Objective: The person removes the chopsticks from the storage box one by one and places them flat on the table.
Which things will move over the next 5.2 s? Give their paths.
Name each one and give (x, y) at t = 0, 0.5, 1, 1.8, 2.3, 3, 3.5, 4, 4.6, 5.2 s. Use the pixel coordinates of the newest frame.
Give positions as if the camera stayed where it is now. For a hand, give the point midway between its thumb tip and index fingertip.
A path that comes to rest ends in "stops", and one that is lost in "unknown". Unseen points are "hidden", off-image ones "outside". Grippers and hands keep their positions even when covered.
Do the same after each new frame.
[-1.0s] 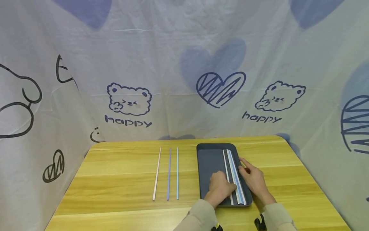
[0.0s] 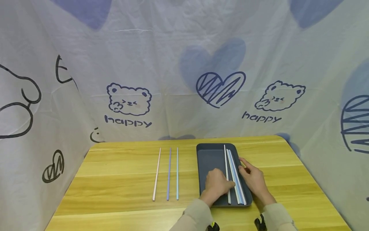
pale pink chopstick: (227, 173) (214, 163) (205, 163) (188, 163) (179, 164) (166, 168) (157, 169) (149, 172) stops
left hand: (227, 182) (213, 172) (204, 171) (188, 170) (179, 171) (167, 173) (157, 175) (150, 178) stops

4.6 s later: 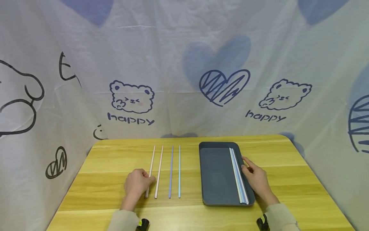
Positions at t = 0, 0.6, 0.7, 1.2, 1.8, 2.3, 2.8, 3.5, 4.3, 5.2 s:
left hand: (151, 176) (151, 176) (151, 176) (150, 173) (191, 156) (206, 158) (217, 163) (228, 174) (233, 179) (233, 184)

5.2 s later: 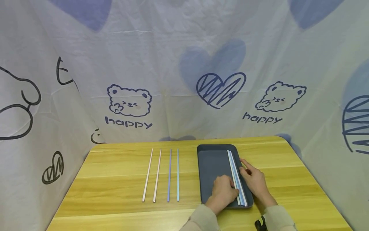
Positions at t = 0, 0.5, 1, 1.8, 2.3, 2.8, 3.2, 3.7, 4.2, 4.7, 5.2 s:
cream white chopstick: (233, 177) (232, 177) (231, 177) (228, 175) (227, 172) (219, 166) (210, 161) (201, 160) (191, 159) (176, 159) (166, 160)
left hand: (232, 186) (231, 186) (230, 186) (227, 187) (226, 184) (217, 175) (210, 170) (200, 169) (189, 167) (175, 167) (165, 167)

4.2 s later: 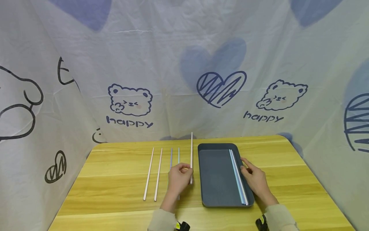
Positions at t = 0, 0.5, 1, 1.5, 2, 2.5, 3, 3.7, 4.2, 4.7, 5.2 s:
cream white chopstick: (191, 158) (177, 159) (166, 159) (154, 162) (147, 165) (141, 172) stops
left hand: (190, 166) (176, 166) (166, 166) (155, 169) (147, 172) (140, 177) (138, 178) (139, 181) (137, 178) (151, 168) (168, 167)

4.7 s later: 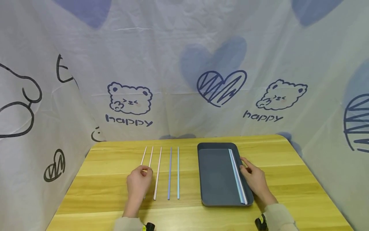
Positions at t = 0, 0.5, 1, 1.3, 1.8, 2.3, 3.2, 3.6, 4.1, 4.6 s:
left hand: (150, 167) (168, 166) (185, 165) (199, 166) (215, 171) (224, 173) (231, 179) (234, 181) stops

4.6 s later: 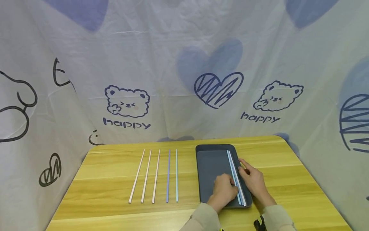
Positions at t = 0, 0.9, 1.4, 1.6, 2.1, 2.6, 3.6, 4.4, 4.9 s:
light blue chopstick: (234, 177) (231, 177) (230, 177) (230, 177) (228, 174) (221, 168) (199, 163) (181, 162) (172, 163)
left hand: (231, 183) (230, 182) (230, 184) (231, 185) (228, 184) (220, 173) (198, 167) (181, 166) (172, 167)

